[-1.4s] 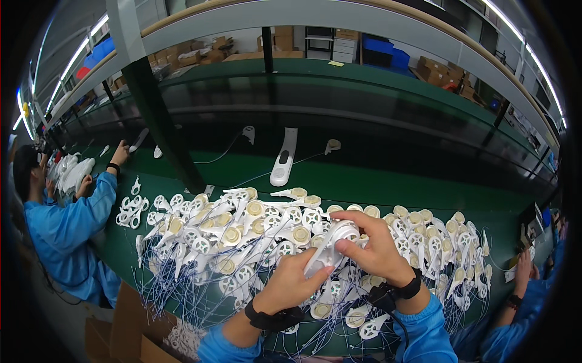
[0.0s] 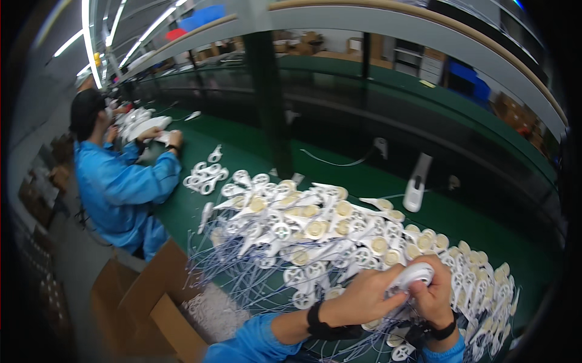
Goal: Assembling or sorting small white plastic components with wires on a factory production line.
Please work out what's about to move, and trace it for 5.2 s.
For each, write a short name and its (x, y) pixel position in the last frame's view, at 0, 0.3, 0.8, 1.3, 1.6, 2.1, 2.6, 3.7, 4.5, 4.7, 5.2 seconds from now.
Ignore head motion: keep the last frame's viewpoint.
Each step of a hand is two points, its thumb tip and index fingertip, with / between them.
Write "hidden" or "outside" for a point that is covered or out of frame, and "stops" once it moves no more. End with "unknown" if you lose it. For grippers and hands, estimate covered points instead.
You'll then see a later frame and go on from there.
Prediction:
long curved white plastic shell: (406, 280) (395, 286) (490, 201) (539, 251) stops
white speaker holder with wire: (417, 274) (415, 272) (501, 208) hidden hidden hidden hidden hidden hidden hidden hidden
long curved white plastic shell: (417, 183) (417, 183) (417, 183) (417, 183) (480, 172) (450, 253) (411, 273) (386, 224) (401, 250) (399, 253) (403, 261)
white speaker holder with wire: (454, 182) (454, 182) (454, 182) (454, 182) (454, 182) (454, 182) (494, 191) (502, 239) (422, 242) (418, 241) (423, 244)
left hand: (405, 295)/(405, 273) (408, 297)/(409, 269) (408, 297)/(404, 245) (396, 296)/(404, 266) (391, 286)/(396, 260) (365, 251)/(394, 266) (387, 293)/(395, 300) (377, 248)/(380, 236) (396, 276)/(396, 256) (396, 276)/(393, 263) (398, 283)/(396, 271)
right hand: (406, 284)/(411, 267) (414, 281)/(412, 268) (517, 206)/(509, 218) (490, 211)/(495, 212) (446, 216)/(455, 204) (458, 239)/(444, 232) (488, 191)/(490, 194) (500, 248)/(509, 234) (430, 247)/(429, 230) (425, 247)/(426, 228) (412, 253)/(413, 237)

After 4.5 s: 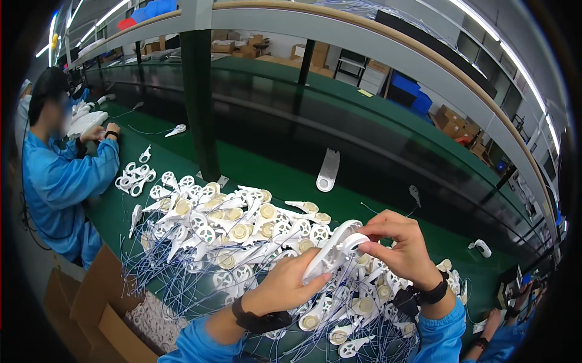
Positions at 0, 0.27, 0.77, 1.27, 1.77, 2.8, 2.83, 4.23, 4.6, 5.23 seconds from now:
long curved white plastic shell: (329, 251) (327, 254) (333, 261) (329, 270) (318, 265) (431, 208) stops
white speaker holder with wire: (352, 243) (349, 243) (354, 245) (344, 257) (328, 258) (374, 209) (374, 209) (374, 209) hidden hidden
long curved white plastic shell: (328, 170) (328, 170) (328, 170) (328, 170) (328, 170) (403, 190) (406, 185) (337, 258) (291, 235) (264, 210)
white speaker holder with wire: (415, 194) (415, 194) (415, 194) (415, 194) (415, 194) (415, 194) (415, 194) (446, 231) (428, 237) (338, 254)
left hand: (329, 277)/(327, 258) (329, 277)/(325, 264) (332, 284)/(329, 273) (335, 287)/(331, 273) (324, 283)/(322, 267) (296, 255)/(311, 244) (299, 257)/(310, 245) (309, 279)/(320, 275) (284, 251)/(289, 233) (272, 236)/(274, 216)
right hand: (361, 248)/(359, 231) (356, 248)/(355, 229) (343, 254)/(343, 239) (329, 266)/(333, 251) (317, 267)/(317, 250) (396, 205)/(409, 201) (397, 202)/(408, 197) (494, 178)/(495, 172) (480, 209)/(482, 206) (324, 269)/(334, 254)

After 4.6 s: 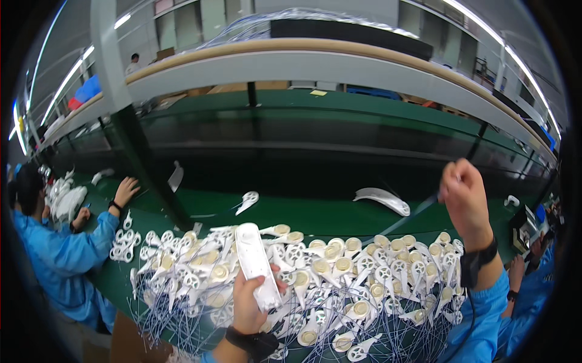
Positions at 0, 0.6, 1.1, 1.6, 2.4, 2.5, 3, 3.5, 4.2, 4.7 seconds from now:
long curved white plastic shell: (256, 265) (214, 251) (194, 252) (246, 262) (244, 278) (244, 278) (247, 281) (250, 283) (242, 285) (234, 296)
white speaker holder with wire: (398, 230) (291, 279) (264, 287) (277, 275) (265, 269) (267, 269) (271, 265) (287, 263) (286, 258) (279, 287)
left hand: (261, 279)/(263, 260) (244, 268)/(242, 249) (230, 260)/(231, 247) (267, 273)/(268, 256) (282, 288)/(279, 264) (285, 289)/(280, 265) (289, 290)/(282, 268) (290, 292)/(284, 269) (292, 293)/(287, 271) (296, 302)/(287, 276)
right hand: (450, 185)/(453, 179) (307, 284)/(315, 267) (299, 288)/(299, 276) (327, 272)/(325, 252) (306, 268)/(296, 251) (305, 267)/(296, 251) (298, 263)/(298, 239) (297, 270)/(293, 247) (295, 259)/(288, 238) (279, 294)/(276, 274)

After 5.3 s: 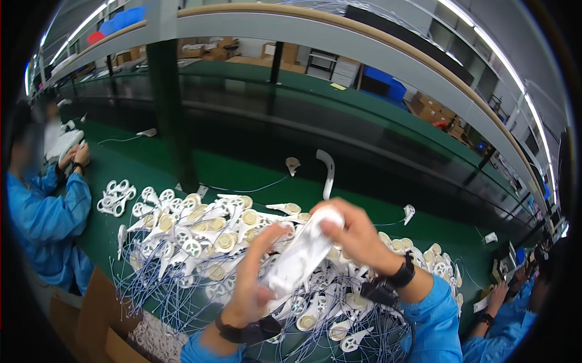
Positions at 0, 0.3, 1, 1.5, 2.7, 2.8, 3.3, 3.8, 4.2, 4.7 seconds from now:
long curved white plastic shell: (302, 254) (389, 172) (430, 189) stops
white speaker holder with wire: (324, 222) (403, 188) (413, 210) (413, 210) hidden hidden hidden hidden hidden hidden
long curved white plastic shell: (328, 174) (328, 174) (368, 167) (344, 276) (309, 249) (309, 250) (289, 254) (300, 256) (306, 267) (305, 269)
white speaker holder with wire: (408, 213) (408, 213) (408, 213) (408, 213) (440, 226) (445, 248) (327, 239) (326, 236) (336, 242) (329, 248)
left hand: (284, 292)/(279, 229) (261, 275)/(271, 226) (290, 255)/(307, 254) (304, 292)/(316, 282) (303, 267)/(302, 250) (306, 268)/(306, 249) (304, 272)/(303, 247) (313, 272)/(308, 256) (319, 279)/(315, 263) (319, 282)/(317, 267)
right hand: (324, 220)/(318, 211) (407, 184)/(400, 189) (356, 200)/(355, 198) (393, 223)/(389, 217) (451, 220)/(436, 199) (448, 248)/(431, 222) (333, 248)/(327, 229) (326, 243)/(324, 219) (321, 255)/(318, 237) (310, 263)/(308, 242)

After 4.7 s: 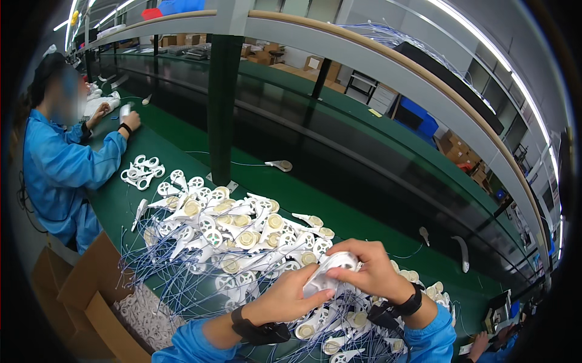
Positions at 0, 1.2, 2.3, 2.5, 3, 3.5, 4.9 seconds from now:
long curved white plastic shell: (327, 276) (436, 228) stops
white speaker holder with wire: (342, 264) (410, 234) hidden hidden hidden hidden hidden
white speaker holder with wire: (424, 235) (424, 235) (396, 196) (319, 238) hidden hidden hidden
white speaker holder with wire: (280, 165) (280, 165) (280, 165) (280, 165) (280, 165) (280, 165) (408, 233)
left hand: (330, 293)/(330, 279) (317, 286)/(306, 246) (323, 296)/(326, 284) (338, 329)/(343, 319) outside outside (330, 357)/(342, 348)
right hand: (328, 273)/(329, 253) (421, 233)/(423, 242) (410, 219)/(406, 220) (330, 265)/(326, 262) (374, 251)/(371, 249) (397, 255)/(395, 254) (393, 239)/(396, 242)

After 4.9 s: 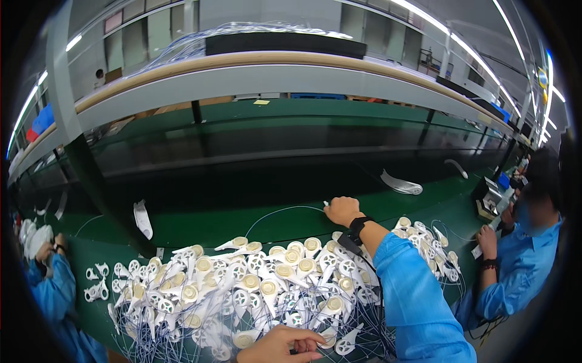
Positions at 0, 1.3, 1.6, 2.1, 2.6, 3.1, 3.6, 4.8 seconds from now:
white speaker holder with wire: (327, 204) (258, 265) (224, 294) (226, 303) (226, 307) (286, 299) (367, 218) (376, 257)
long curved white plastic shell: (143, 220) (143, 220) (143, 220) (143, 220) (143, 220) (143, 220) (246, 215) (234, 262)
left hand: (321, 356)/(327, 343) (309, 321)/(310, 313) (310, 317)/(311, 315) (313, 314)/(312, 314) (312, 313)/(311, 313) (293, 297)/(289, 291) (228, 229)/(237, 212) (213, 238)/(226, 236)
right hand: (329, 210)/(336, 210) (316, 235)/(318, 219) (316, 238)/(318, 221) (319, 238)/(320, 222) (320, 234)/(321, 222) (333, 231)/(331, 217) (349, 225)/(346, 208) (374, 258)/(371, 223)

